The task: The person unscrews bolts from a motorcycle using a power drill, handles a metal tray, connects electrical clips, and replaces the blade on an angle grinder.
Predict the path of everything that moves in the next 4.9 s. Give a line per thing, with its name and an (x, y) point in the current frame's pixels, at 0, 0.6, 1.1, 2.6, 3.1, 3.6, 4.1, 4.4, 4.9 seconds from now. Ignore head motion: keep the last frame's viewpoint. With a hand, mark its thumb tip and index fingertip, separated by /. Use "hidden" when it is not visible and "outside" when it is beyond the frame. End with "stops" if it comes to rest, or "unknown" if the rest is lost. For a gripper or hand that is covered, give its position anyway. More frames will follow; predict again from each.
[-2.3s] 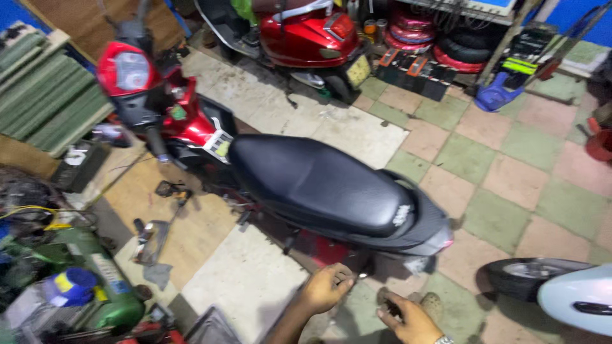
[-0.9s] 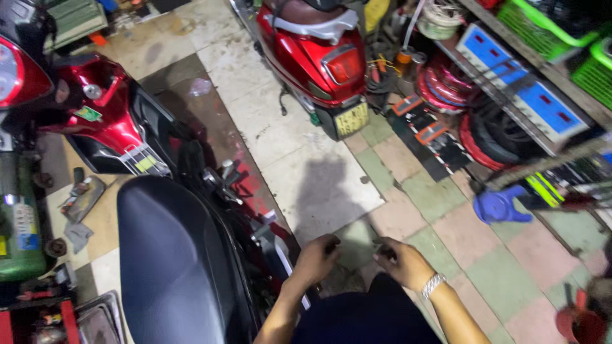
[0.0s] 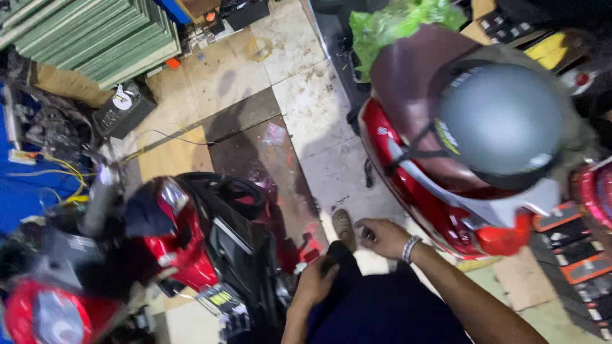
round aluminium brake panel: hidden hidden hidden (312, 191) (383, 332) outside outside outside outside
left hand: (336, 267)/(332, 261) (326, 94)/(328, 96) (364, 59)/(362, 63) (332, 181)/(328, 192) outside outside outside outside outside
right hand: (360, 242)/(356, 225) (329, 89)/(335, 91) (322, 94)/(329, 98) (301, 218)/(317, 216) outside outside outside outside outside

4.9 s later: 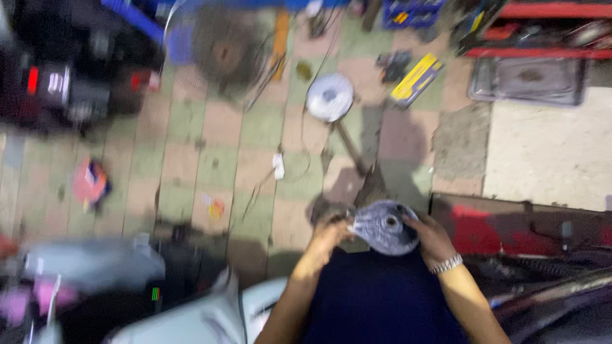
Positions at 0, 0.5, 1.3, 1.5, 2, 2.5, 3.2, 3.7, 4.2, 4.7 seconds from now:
round aluminium brake panel: (387, 226) (516, 122) (528, 121) (552, 123) (598, 117) (492, 108) (346, 168) (340, 168) stops
blue angle grinder: hidden hidden hidden hidden (577, 19) (428, 109) (319, 174) (326, 185) (319, 192) (321, 192)
round metal stool: (329, 97) (329, 97) (329, 97) (329, 97) (329, 97) (329, 97) (329, 97) (330, 101) (369, 153) (392, 176)
green cutting disc: hidden hidden hidden hidden hidden (417, 84) (300, 159) (307, 175) (298, 184) (302, 181)
left hand: (347, 219)/(347, 215) (502, 96)/(495, 95) outside outside (576, 32)/(552, 40) (441, 126)/(428, 133) (330, 182)/(325, 185) (338, 195)/(334, 196) (332, 201)/(330, 204) (334, 204)/(332, 205)
right hand: (406, 217)/(399, 210) (554, 115)/(548, 109) (575, 110)/(567, 113) (600, 107)/(589, 110) outside (498, 86)/(497, 92) (334, 160)/(337, 160) (327, 120)/(314, 119) (367, 154)/(365, 156) (376, 193)/(372, 194)

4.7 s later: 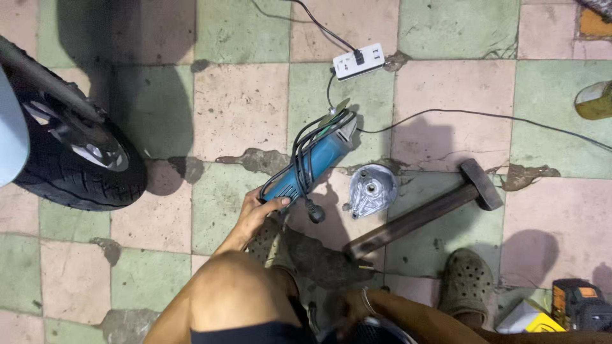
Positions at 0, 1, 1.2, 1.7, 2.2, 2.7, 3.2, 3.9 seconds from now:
blue angle grinder: (311, 163) (402, 192) (421, 196) (412, 203) (430, 194) (420, 202) (430, 185) (332, 148)
round metal stool: (361, 333) (379, 326) stops
green cutting disc: (336, 114) (377, 136) (466, 128) (371, 190) (490, 125) (378, 188) (432, 124) (361, 128)
small metal lock nut: hidden hidden hidden hidden (489, 121) hidden hidden (359, 127)
left hand: (285, 202)/(284, 192) (260, 164)/(270, 173) (260, 178)/(241, 151) (312, 182)/(333, 179) (308, 209)/(303, 159) (340, 174)/(357, 178) (241, 204)/(240, 198) (316, 178)/(310, 147)
right hand: (323, 272)/(320, 257) (384, 183)/(402, 165) (430, 174)/(423, 165) (397, 227)/(404, 179) (436, 179)/(439, 161) (404, 221)/(412, 177) (419, 175)/(428, 155) (341, 184)/(338, 175)

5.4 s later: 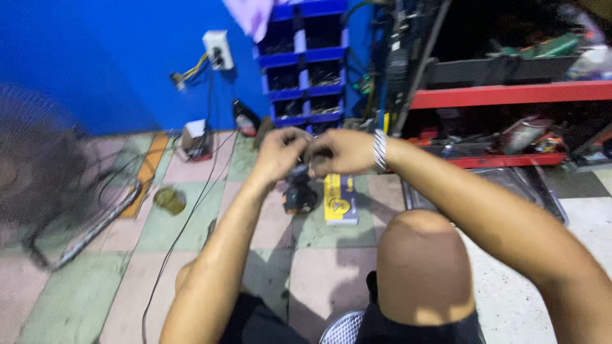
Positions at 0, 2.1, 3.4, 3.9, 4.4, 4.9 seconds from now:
wire cup brush: hidden (329, 145) outside outside outside outside
left hand: (307, 141)/(312, 142) (323, 186)/(326, 167) outside outside outside outside
right hand: (316, 180)/(311, 166) (444, 104)/(451, 96) outside outside outside outside

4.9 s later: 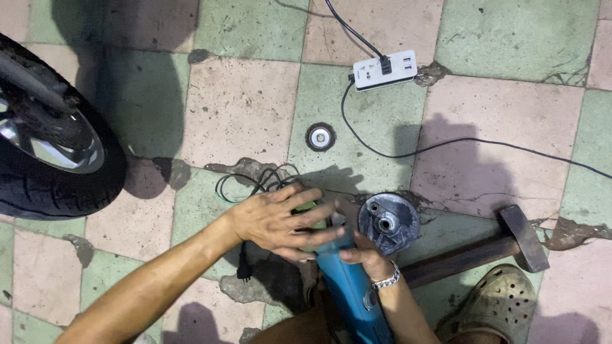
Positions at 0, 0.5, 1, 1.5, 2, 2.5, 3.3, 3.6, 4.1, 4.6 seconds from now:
blue angle grinder: (346, 277) (347, 266) (354, 246) (358, 255) (359, 256) (356, 254) (356, 255) (357, 256) (361, 256) (369, 247)
green cutting disc: (308, 215) (317, 204) (337, 172) (342, 184) (342, 187) (332, 189) (330, 188) (331, 187) (336, 187) (325, 133)
wire cup brush: (320, 137) (320, 137) (320, 137) (320, 137) (320, 137) (320, 137) (320, 137) (320, 137) (320, 137) (334, 157)
small metal lock nut: hidden hidden (336, 172) (341, 184) (337, 187) (327, 191) (326, 189) (327, 189) hidden hidden
left hand: (309, 264)/(340, 234) (331, 215)/(318, 180) (316, 196)/(310, 184) (327, 195)/(320, 194) (332, 199)/(329, 180) (328, 184)/(315, 186) (315, 184)/(312, 191) (330, 191)/(317, 189) (316, 186)/(317, 183) (307, 145)/(310, 155)
right hand: (343, 255)/(324, 241) (341, 240)/(319, 229) (365, 211)/(333, 210) (370, 218)/(337, 214) (368, 221)/(336, 217) (357, 225)/(338, 216) (360, 224)/(335, 217) (361, 224)/(338, 216) (366, 223)/(334, 223) (378, 215)/(345, 211)

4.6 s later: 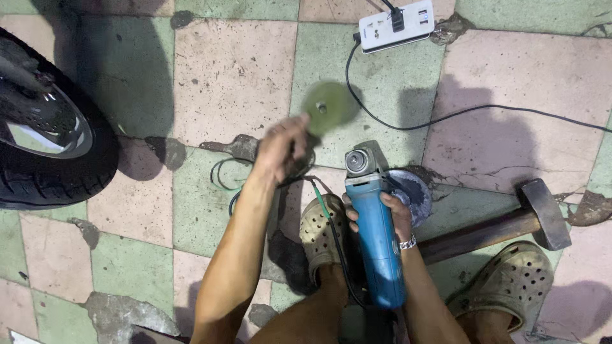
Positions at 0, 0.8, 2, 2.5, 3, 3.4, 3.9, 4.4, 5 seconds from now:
blue angle grinder: (376, 229) (379, 237) (380, 243) (380, 242) (377, 242) (375, 242) (374, 242) (370, 240) (366, 240)
green cutting disc: (325, 107) (293, 64) stops
wire cup brush: (335, 132) (359, 172) (363, 177) (362, 175) (355, 176) (352, 177) (347, 178) (340, 178) (335, 179)
small metal lock nut: hidden hidden (362, 176) (362, 173) (357, 174) (353, 174) (347, 176) (338, 180) (334, 181)
left hand: (307, 121)/(310, 131) (338, 175)/(330, 164) (339, 180)/(344, 171) (348, 195)/(356, 179) (353, 180)/(350, 170) (345, 186)/(344, 172) (328, 199)/(336, 173) (336, 191)/(329, 172) (335, 191)/(327, 172)
right hand: (386, 196)/(350, 191) (392, 204)/(350, 198) (395, 211)/(350, 201) (394, 210)/(352, 203) (390, 212)/(350, 206) (387, 212)/(347, 209) (383, 212)/(346, 209) (373, 212)/(345, 202) (366, 213)/(343, 202)

